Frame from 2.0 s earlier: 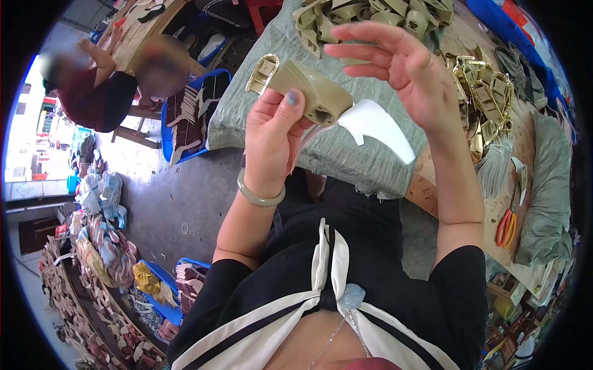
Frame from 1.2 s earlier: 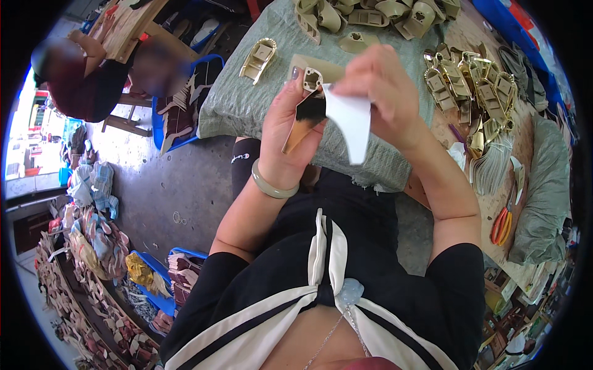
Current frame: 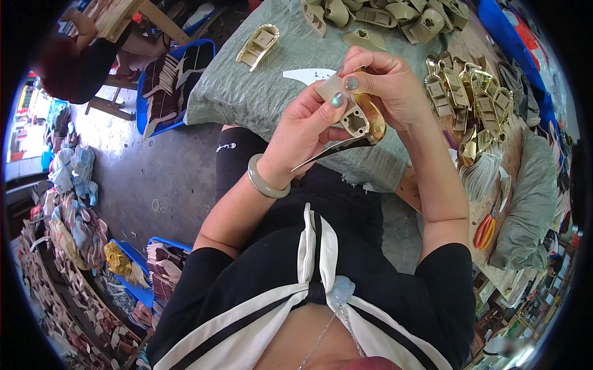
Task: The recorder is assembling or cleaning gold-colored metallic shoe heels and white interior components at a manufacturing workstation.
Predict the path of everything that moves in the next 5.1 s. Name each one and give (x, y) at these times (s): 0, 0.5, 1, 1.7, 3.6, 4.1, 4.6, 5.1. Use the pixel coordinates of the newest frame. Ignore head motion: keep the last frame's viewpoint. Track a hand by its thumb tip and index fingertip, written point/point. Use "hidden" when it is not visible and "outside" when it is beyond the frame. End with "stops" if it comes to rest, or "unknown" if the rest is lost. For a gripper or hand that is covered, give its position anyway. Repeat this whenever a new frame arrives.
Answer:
beige plastic shoe heel: (343, 104) (347, 97) (343, 108) (337, 108) (340, 89) (339, 106) (341, 124) (330, 127)
gold heel wrap with white backing: (369, 128) (374, 120) (354, 138) (358, 125) (357, 136) (353, 144) (365, 141) (355, 142)
left hand: (336, 96)/(349, 87) (339, 94)/(351, 89) (346, 109)/(346, 109) (329, 98)/(342, 91) (326, 116)/(336, 94) (325, 98)/(313, 43) (335, 121)/(326, 77) (304, 71)/(327, 75)
right hand: (350, 81)/(342, 71) (368, 70)/(363, 65) (352, 80)/(347, 67) (342, 85)/(350, 84) (358, 70)/(350, 72) (356, 89)/(348, 85) (358, 108)/(351, 98) (348, 118)/(344, 105)

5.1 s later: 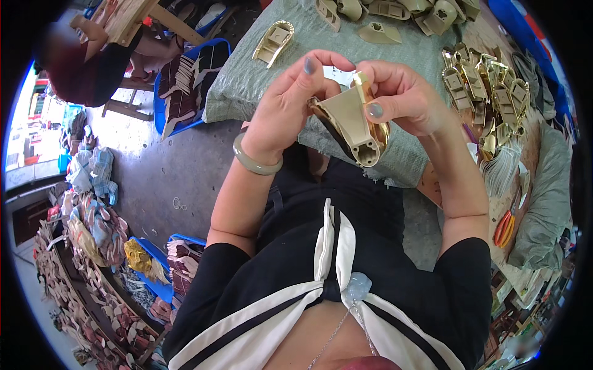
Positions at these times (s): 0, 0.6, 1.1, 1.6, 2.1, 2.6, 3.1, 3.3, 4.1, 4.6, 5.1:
beige plastic shoe heel: (350, 122) (353, 90) (345, 76) (349, 80) (337, 72) (341, 72) (334, 70) (333, 68) (339, 72) (345, 93) (362, 122)
gold heel wrap with white backing: (376, 137) (367, 118) (363, 99) (355, 104) (353, 90) (354, 103) (348, 87) (348, 99) (356, 88) (347, 82) (373, 135)
left hand: (321, 66)/(345, 69) (329, 73)/(338, 76) (340, 77)/(338, 64) (340, 77)/(336, 70) (323, 63)/(326, 61) (324, 68)/(335, 59) (321, 59)/(325, 58) (323, 64)/(324, 61) (318, 59)/(328, 52) (354, 105)/(350, 96) (358, 114)/(368, 116)
right hand: (368, 113)/(364, 100) (370, 82)/(370, 75) (360, 70)/(359, 69) (357, 86)/(356, 72) (353, 95)/(340, 60) (356, 73)/(347, 66) (345, 96)/(335, 56) (346, 86)/(336, 55) (363, 57)/(349, 59) (344, 92)/(344, 82) (351, 84)/(352, 95)

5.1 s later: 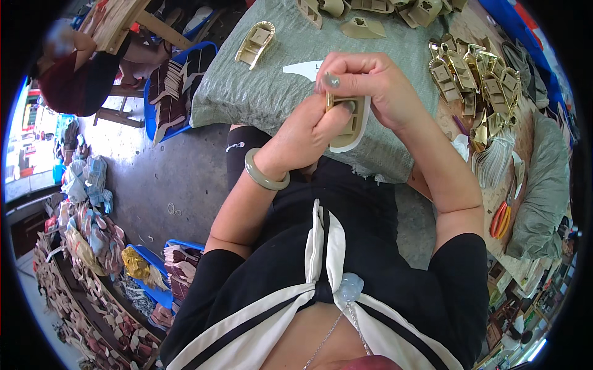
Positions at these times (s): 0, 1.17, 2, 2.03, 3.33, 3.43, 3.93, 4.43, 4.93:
beige plastic shoe heel: (345, 118) (332, 84) (345, 119) (345, 116) (337, 114) (344, 107) (325, 107) (334, 112) (329, 115)
gold heel wrap with white backing: (357, 131) (348, 101) (351, 123) (353, 120) (341, 110) (346, 93) (337, 104) (344, 111) (340, 116)
left hand: (341, 110)/(352, 113) (319, 68)/(340, 59) (333, 93)/(359, 91) (332, 92)/(359, 92) (339, 109)/(358, 124) (339, 103)/(360, 102) (305, 70)/(341, 85) (317, 81)/(340, 79) (308, 72)/(349, 94)
right hand: (331, 80)/(333, 92) (344, 36)/(303, 59) (359, 84)/(336, 76) (359, 84)/(337, 74) (332, 154)/(296, 75) (333, 162)/(307, 36) (353, 44)/(285, 68) (345, 65)/(312, 79) (328, 80)/(303, 86)

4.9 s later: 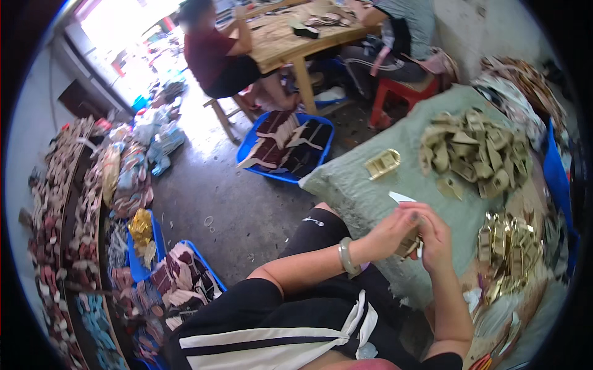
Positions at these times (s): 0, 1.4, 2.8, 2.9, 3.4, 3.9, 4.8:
beige plastic shoe heel: (410, 240) (389, 206) hidden hidden hidden hidden hidden
gold heel wrap with white backing: (415, 244) (384, 210) hidden hidden hidden hidden hidden
beige plastic shoe heel: (450, 187) (450, 187) (450, 187) (450, 187) (449, 187) (433, 213) (431, 212)
gold heel wrap with white backing: (401, 198) (401, 198) (406, 215) (410, 209) (388, 224) (389, 223) (401, 202)
left hand: (415, 210)/(426, 233) (372, 185)/(394, 181) (393, 228)/(406, 232) (392, 226)/(407, 228) (394, 214)/(411, 213) (401, 216)/(417, 213) (402, 199)/(421, 193)
right hand: (422, 220)/(406, 215) (404, 218)/(398, 215) (416, 224)/(418, 206) (421, 224)/(424, 206) (447, 192)/(454, 177) (443, 227)/(455, 200) (432, 222)/(438, 211)

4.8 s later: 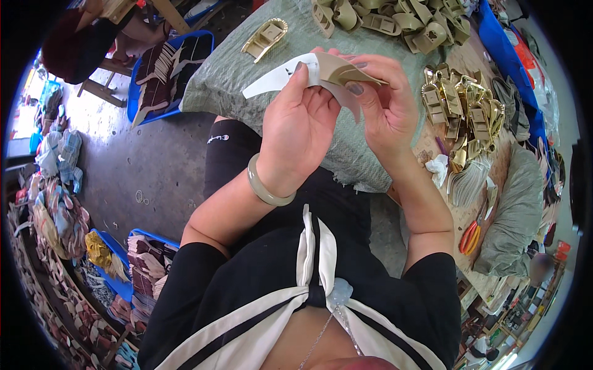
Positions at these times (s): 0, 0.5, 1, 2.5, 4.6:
beige plastic shoe heel: (348, 71) (344, 80) (337, 96) (364, 75) (345, 118)
gold heel wrap with white backing: (304, 74) (299, 75) (295, 74) (338, 76) (361, 146)
left hand: (298, 66)/(325, 52) (296, 69)/(325, 54) (296, 71)/(324, 49) (246, 70)/(275, 27) (337, 112)/(343, 111)
right hand: (355, 82)/(359, 66) (348, 87)/(353, 71) (336, 113)/(343, 101) (373, 88)/(385, 56) (356, 100)/(368, 95)

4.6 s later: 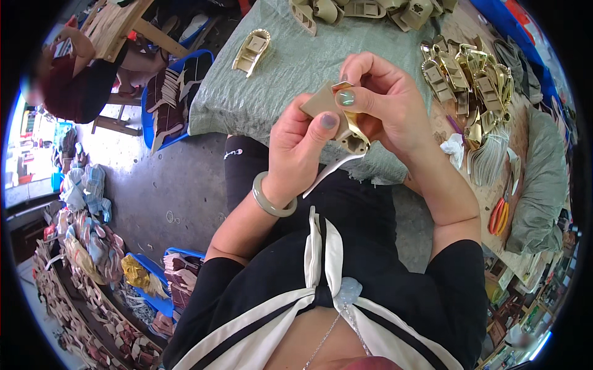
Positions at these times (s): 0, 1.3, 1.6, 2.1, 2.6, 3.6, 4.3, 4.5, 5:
beige plastic shoe heel: (335, 118) (324, 116) (326, 107) (312, 94) (329, 71) (324, 116) (322, 121) (329, 116) (330, 117)
gold heel wrap with white backing: (357, 143) (341, 132) (337, 109) (321, 101) (316, 102) (324, 150) (306, 138) (311, 137) (315, 137)
left hand: (325, 114)/(333, 111) (310, 93)/(346, 104) (313, 86)/(325, 101) (295, 78)/(315, 81) (259, 94)/(296, 59) (312, 115)/(295, 61) (294, 106)/(277, 88) (284, 113)/(264, 102) (300, 96)/(288, 89)
right hand: (341, 98)/(354, 90) (339, 96)/(342, 98) (330, 115)/(332, 92) (324, 121)/(314, 82) (352, 61)/(339, 61) (340, 101)/(332, 90) (339, 109)/(337, 96) (351, 100)/(344, 83) (345, 107)/(345, 94)

